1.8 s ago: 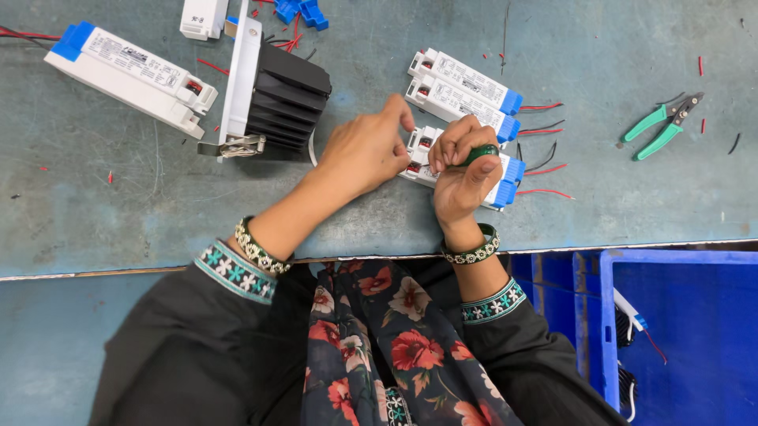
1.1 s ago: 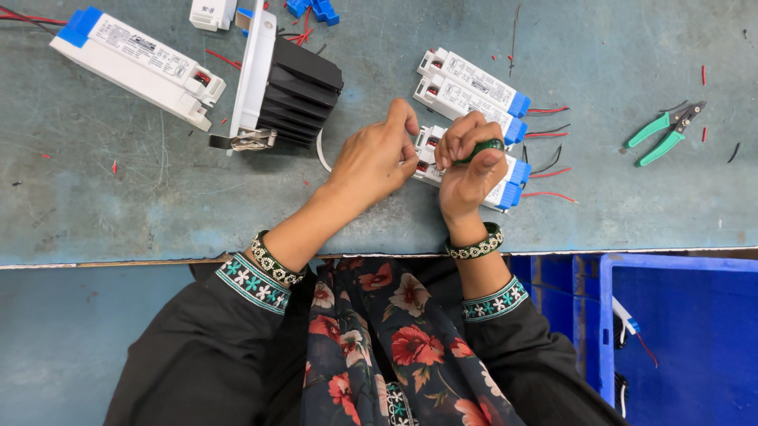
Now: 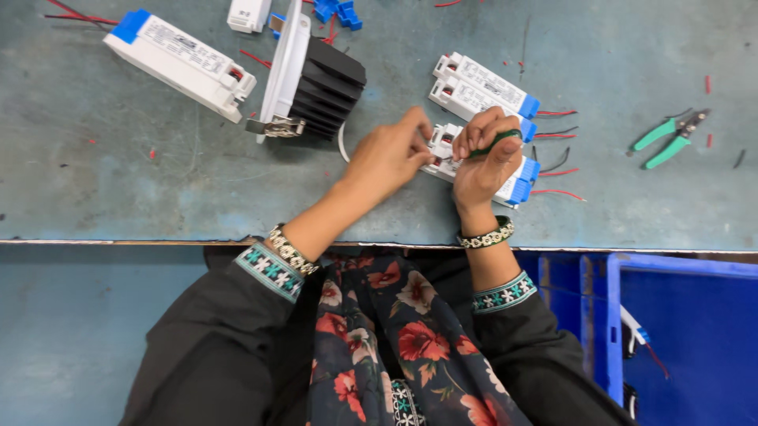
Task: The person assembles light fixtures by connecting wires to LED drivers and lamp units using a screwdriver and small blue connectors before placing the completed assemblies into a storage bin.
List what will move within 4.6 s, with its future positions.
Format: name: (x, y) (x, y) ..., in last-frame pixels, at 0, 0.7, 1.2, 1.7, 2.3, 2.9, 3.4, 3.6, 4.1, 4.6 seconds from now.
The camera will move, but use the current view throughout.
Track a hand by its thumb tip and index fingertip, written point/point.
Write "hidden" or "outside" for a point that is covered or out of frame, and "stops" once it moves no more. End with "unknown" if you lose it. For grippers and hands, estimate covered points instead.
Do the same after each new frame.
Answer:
green-handled screwdriver: (491, 144) (488, 144) (532, 86) (559, 101) stops
white LED driver with blue end: (476, 182) (476, 184) (460, 154) (460, 154) (471, 157) (473, 170) stops
blue terminal cap: (326, 8) (326, 8) (326, 8) (397, 19) (443, 135) (454, 150) (424, 157) (422, 159) (424, 158) (426, 154)
white downlight with black heatsink: (313, 80) (313, 80) (313, 80) (313, 80) (313, 80) (300, 71) (298, 78) stops
left hand: (431, 157)/(424, 134) (415, 162)/(422, 154) (405, 95)/(396, 51) (408, 37)/(401, 24) (447, 114)/(445, 130) (419, 176)/(424, 137) (418, 182)/(423, 149) (414, 181)/(419, 150) (419, 176)/(421, 142) (424, 170)/(436, 139)
right hand: (518, 145)/(486, 141) (515, 145)/(482, 141) (532, 94)/(548, 79) (537, 170)/(547, 160) (444, 162)/(464, 112) (456, 166)/(465, 133) (435, 179)/(437, 143) (437, 181)/(435, 143) (436, 176)/(439, 141) (451, 179)/(471, 147)

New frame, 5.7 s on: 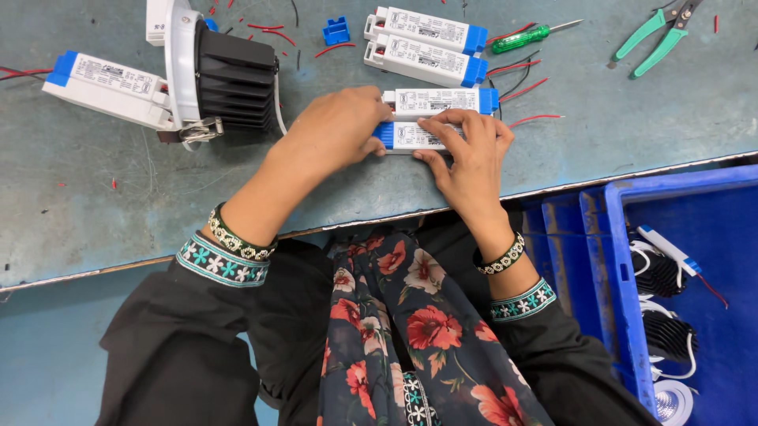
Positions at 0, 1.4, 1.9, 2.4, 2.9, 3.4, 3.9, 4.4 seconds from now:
white LED driver with blue end: (429, 136) (419, 139) (414, 140) (425, 143) (423, 140) (420, 148) (402, 149) (395, 153)
blue terminal cap: (385, 135) (387, 141) (381, 146) (379, 148) (376, 147) (388, 150) (359, 151) (350, 155)
left hand: (377, 149)/(381, 122) (375, 161)/(376, 132) (374, 156)/(371, 142) (334, 149)/(319, 112) (330, 145)/(324, 117) (343, 150)/(331, 126) (369, 172)/(363, 140) (359, 171)/(352, 137)
right hand: (415, 154)/(422, 122) (394, 168)/(391, 128) (381, 155)/(376, 131) (389, 52)/(396, 101) (369, 63)/(387, 109) (398, 169)/(394, 132) (416, 162)/(428, 116) (442, 168)/(446, 135)

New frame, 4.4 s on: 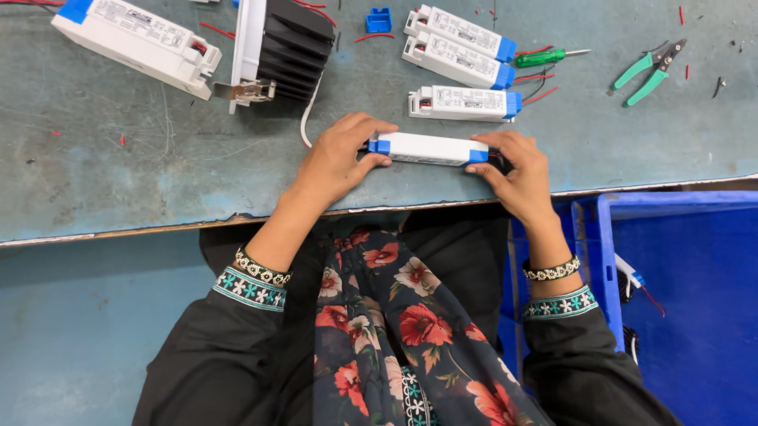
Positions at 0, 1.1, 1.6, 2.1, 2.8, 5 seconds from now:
white LED driver with blue end: (429, 149) (457, 147) (457, 147) (615, 240) (606, 420) outside
blue terminal cap: (380, 147) (402, 159) (402, 159) (651, 260) hidden hidden
white downlight with black heatsink: (282, 50) (297, 41) (513, 21) (585, 229) (640, 386) outside
left hand: (392, 163)/(392, 128) (360, 174)/(355, 165) (368, 175)/(363, 165) (325, 191)/(319, 179) (326, 200)/(323, 183) unknown
right hand: (468, 169)/(477, 139) (308, 113)/outside (579, 37)/(498, 2) outside (626, 395)/(650, 382) outside/(543, 423)

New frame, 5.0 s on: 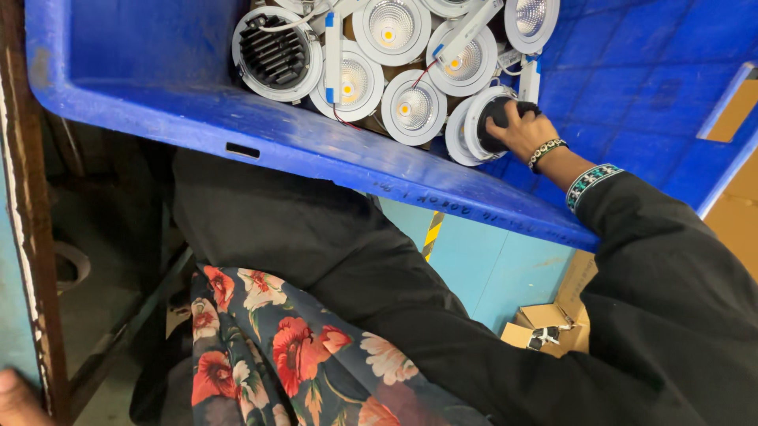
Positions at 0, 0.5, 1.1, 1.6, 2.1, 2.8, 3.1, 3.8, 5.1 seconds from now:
white downlight with black heatsink: (493, 124) (493, 128) (467, 135) (443, 68) hidden hidden hidden hidden hidden
right hand: (507, 131)/(487, 121) (500, 135)/(480, 130) (479, 142)/(460, 129) (449, 81)/(459, 33) outside unknown

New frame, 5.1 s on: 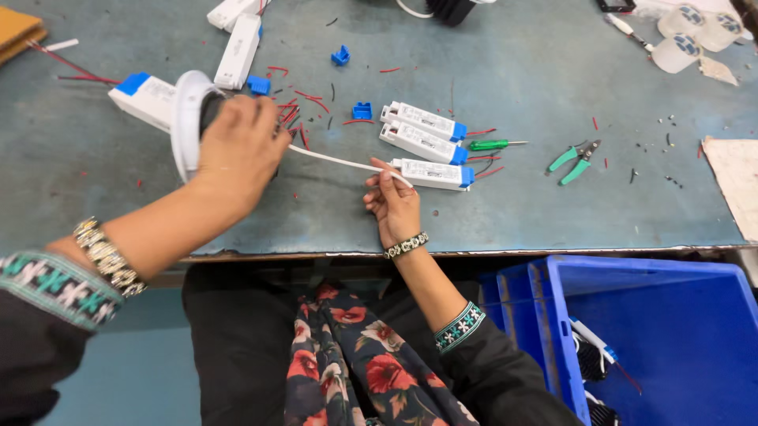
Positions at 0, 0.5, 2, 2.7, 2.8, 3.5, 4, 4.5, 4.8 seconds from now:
white downlight with black heatsink: (213, 128) (239, 105) stops
white LED driver with blue end: (154, 92) (177, 79) (167, 72) stops
white LED driver with blue end: (142, 110) (161, 108) (154, 106) stops
left hand: (270, 151)/(282, 129) (291, 139)/(304, 109) (376, 154)/(375, 151) (369, 142)/(369, 141) (369, 146)/(370, 145) (377, 154)/(376, 150) (370, 143)/(370, 146) (372, 152)/(375, 158) (376, 153)/(377, 147)
right hand: (386, 173)/(374, 162) (389, 166)/(380, 156) (388, 154)/(389, 153) (410, 151)/(416, 143) (386, 154)/(393, 140) (389, 158)/(392, 160) (375, 173)/(384, 157) (379, 150)/(378, 147) (392, 163)/(391, 167)

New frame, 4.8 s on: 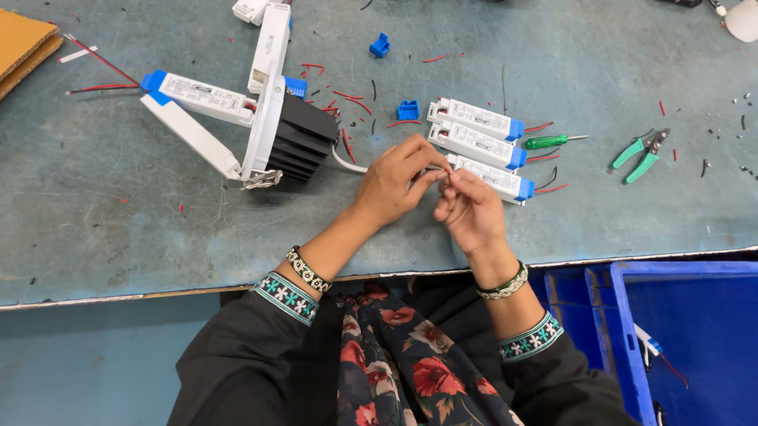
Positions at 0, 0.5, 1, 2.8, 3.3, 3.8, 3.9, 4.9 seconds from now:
left hand: (440, 173)/(441, 165) (425, 160)/(423, 160) (432, 169)/(430, 160) unknown
right hand: (451, 176)/(448, 181) (439, 175)/(450, 162) (448, 168)/(433, 170) (447, 183)/(452, 183) (456, 186)/(452, 192) (443, 185)/(448, 186) (444, 187)/(450, 188) (448, 192)/(441, 195)

